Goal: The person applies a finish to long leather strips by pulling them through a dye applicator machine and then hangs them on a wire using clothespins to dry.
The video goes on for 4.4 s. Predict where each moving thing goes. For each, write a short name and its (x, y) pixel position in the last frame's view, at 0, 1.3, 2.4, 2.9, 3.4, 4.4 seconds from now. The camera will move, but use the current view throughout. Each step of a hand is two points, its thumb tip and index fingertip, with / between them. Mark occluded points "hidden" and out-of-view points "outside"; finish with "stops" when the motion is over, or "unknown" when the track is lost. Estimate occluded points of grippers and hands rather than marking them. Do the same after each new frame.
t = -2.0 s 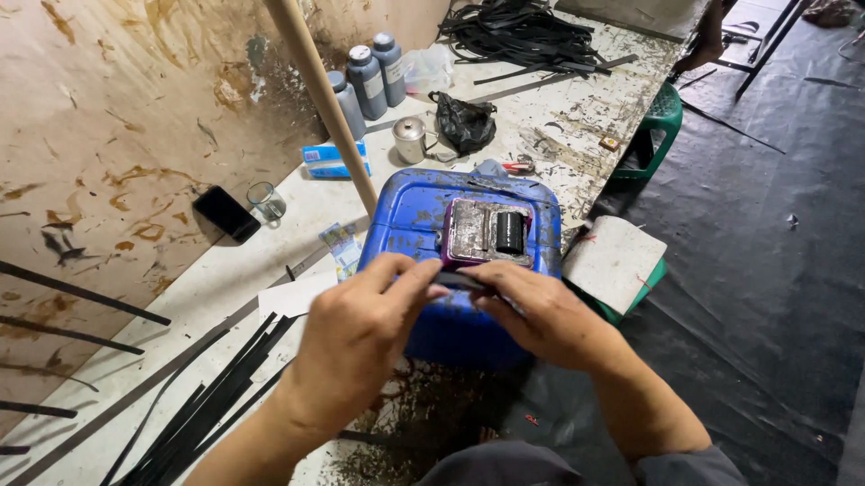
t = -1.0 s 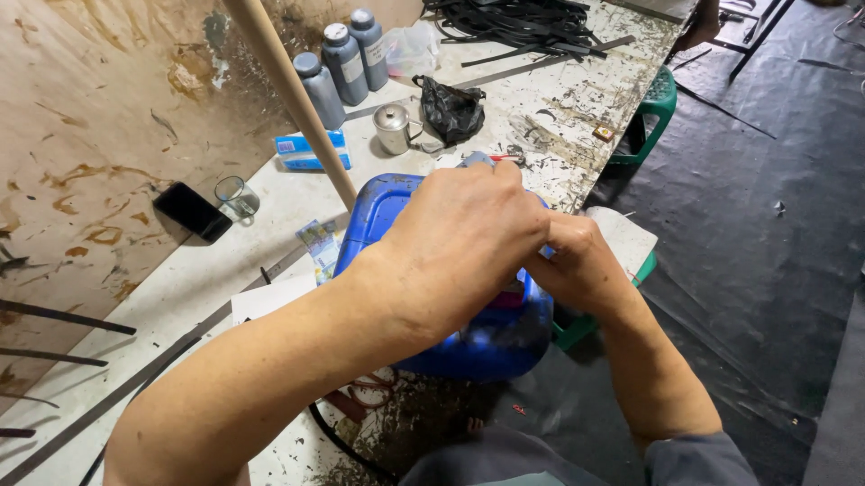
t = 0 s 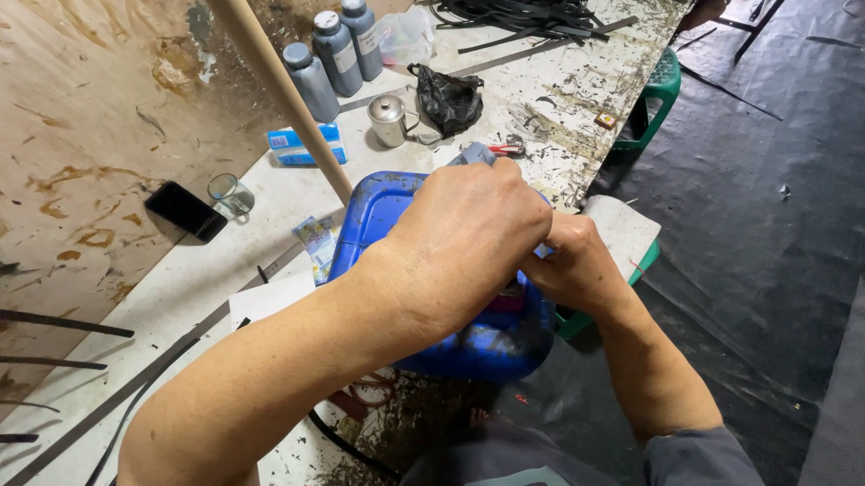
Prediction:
long black leather strip: (341, 443) (461, 250) (502, 249) (499, 245) (502, 245) (495, 244)
left hand: (493, 234)/(514, 240) (433, 252)/(433, 254) (488, 250)/(488, 250) (476, 249)/(478, 245) (479, 250)/(481, 244) (483, 251)/(487, 246)
right hand: (523, 243)/(541, 254) (492, 249)/(500, 253) (516, 252)/(524, 256) (522, 242)/(530, 248) (525, 245)/(529, 246) (502, 245)/(507, 248)

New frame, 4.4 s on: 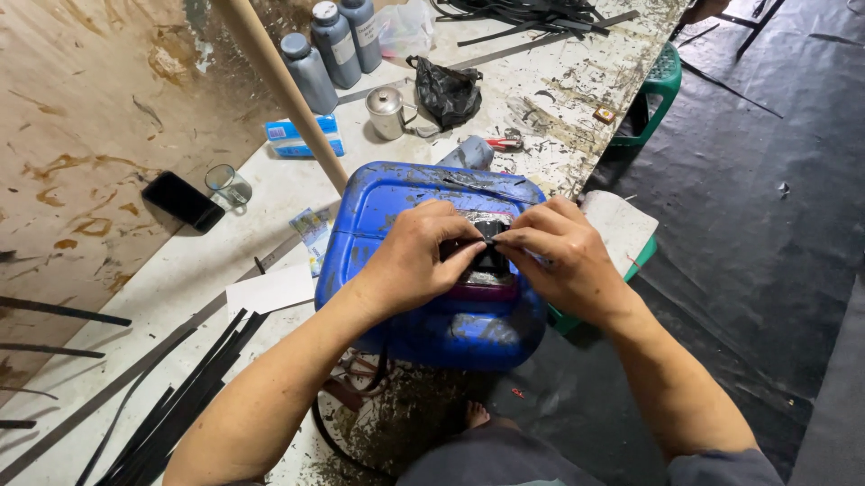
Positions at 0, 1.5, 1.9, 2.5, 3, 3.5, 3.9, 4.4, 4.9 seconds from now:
long black leather strip: (489, 242) (495, 244) (495, 242) (508, 243) stops
right hand: (497, 243)/(501, 245) (513, 248)/(516, 248) (505, 244)/(512, 245) (538, 246)/(543, 247) (542, 246)/(547, 248) (541, 249)/(548, 253) (539, 244)/(548, 251) (544, 247)/(552, 252) (538, 252)/(545, 255)

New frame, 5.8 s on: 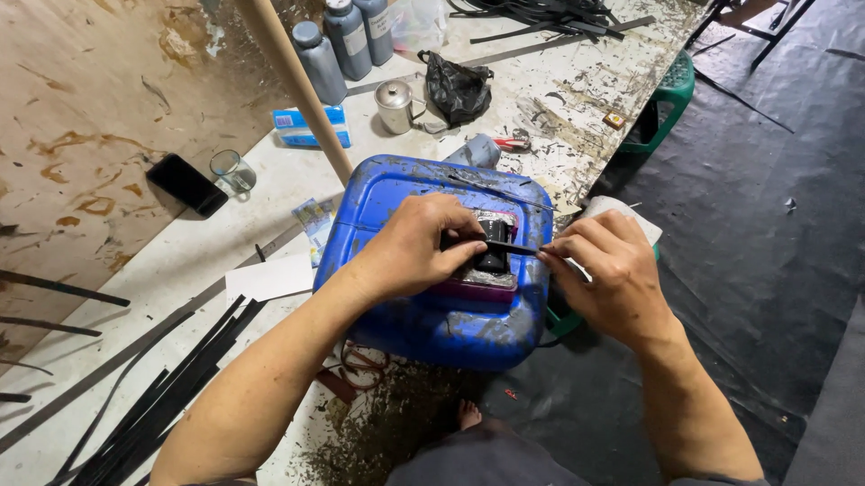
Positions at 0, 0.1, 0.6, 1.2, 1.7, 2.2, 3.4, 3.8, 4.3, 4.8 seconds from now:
long black leather strip: (512, 248) (510, 245) (506, 245) (503, 245) (521, 251) (503, 250) (487, 234) (495, 238) (509, 241) (515, 244)
right hand: (538, 252)/(550, 256) (531, 248)/(538, 248) (526, 246)/(531, 242) (518, 245)/(525, 242) (553, 253)/(560, 252) (518, 248)/(527, 250) (503, 236)/(516, 239) (509, 241)/(517, 241) (534, 248)/(547, 249) (538, 253)/(549, 254)

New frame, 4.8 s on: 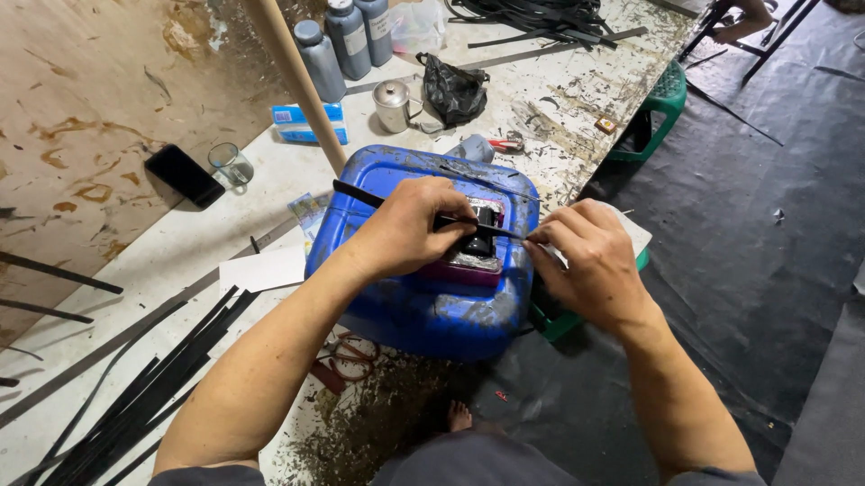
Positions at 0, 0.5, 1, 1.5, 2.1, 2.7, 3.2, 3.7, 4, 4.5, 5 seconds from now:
long black leather strip: (501, 232) (494, 233) (487, 231) (490, 232) (527, 239) (538, 229) (531, 224) (568, 235) (551, 280) (517, 387) outside
left hand: (468, 230)/(474, 223) (466, 228)/(470, 226) (473, 232)/(478, 228) (474, 231)/(475, 228) (508, 218)/(509, 229) (515, 222)/(517, 225) (511, 222)/(511, 220) (555, 242)/(528, 248) (555, 292)/(535, 310) (506, 392)/(502, 412) outside
right hand: (524, 241)/(534, 243) (513, 237)/(520, 236) (496, 233)/(502, 236) (504, 233)/(513, 238) (545, 235)/(554, 244) (551, 219)/(575, 239) (543, 211)/(572, 250) (588, 255)/(604, 279) (563, 305)/(572, 307) (561, 450)/(551, 445) outside

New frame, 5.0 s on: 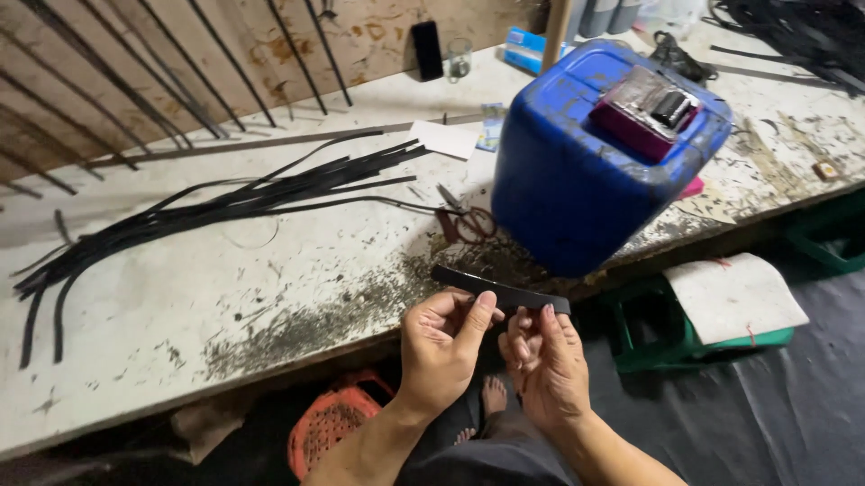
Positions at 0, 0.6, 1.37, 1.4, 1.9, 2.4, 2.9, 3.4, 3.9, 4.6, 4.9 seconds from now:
long black leather strip: (516, 296) (498, 367) (470, 460) (468, 466) outside outside outside outside outside outside outside
left hand: (491, 295)/(498, 317) (478, 400)/(486, 402) outside outside outside outside outside outside outside outside outside
right hand: (548, 305)/(531, 322) (531, 357)/(525, 352) (515, 428)/(503, 420) (509, 436)/(497, 430) (488, 463)/(476, 450) (459, 481)/(451, 473) (449, 480)/(438, 474) outside outside outside outside

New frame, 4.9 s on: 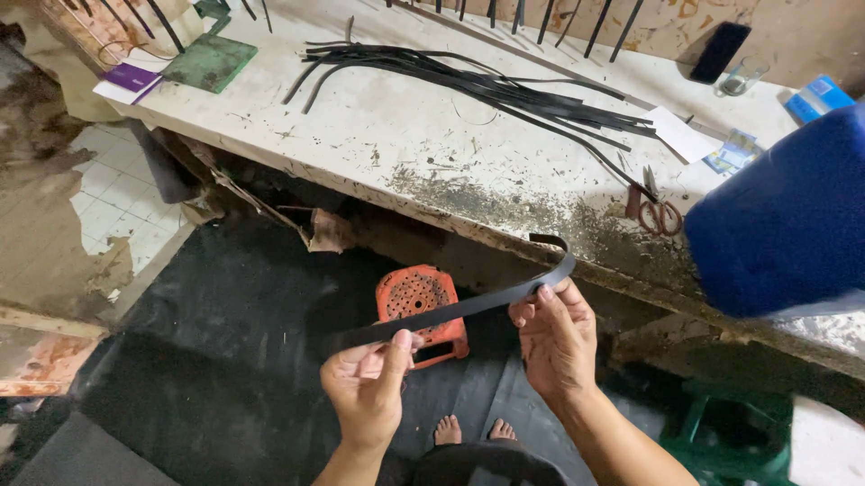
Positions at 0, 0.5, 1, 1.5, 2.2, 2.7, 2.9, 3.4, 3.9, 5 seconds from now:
long black leather strip: (462, 308) (452, 315) (433, 306) (403, 299) (371, 277) (377, 224) (376, 201) (363, 149) (365, 114) outside
left hand: (405, 337)/(414, 352) (418, 334)/(427, 340) (371, 341)/(383, 343) (355, 346)/(362, 345) (333, 315)/(343, 319) (346, 260)/(345, 269) (345, 235)/(343, 250) (326, 181)/(325, 215) (323, 141)/(322, 152) outside
right hand: (545, 292)/(543, 297) (504, 303)/(500, 311) (525, 283)/(522, 289) (528, 265)/(532, 277) (448, 252)/(467, 263) (443, 203)/(464, 210) (440, 181)/(461, 190) (440, 129)/(468, 113) (428, 94)/(442, 94) outside

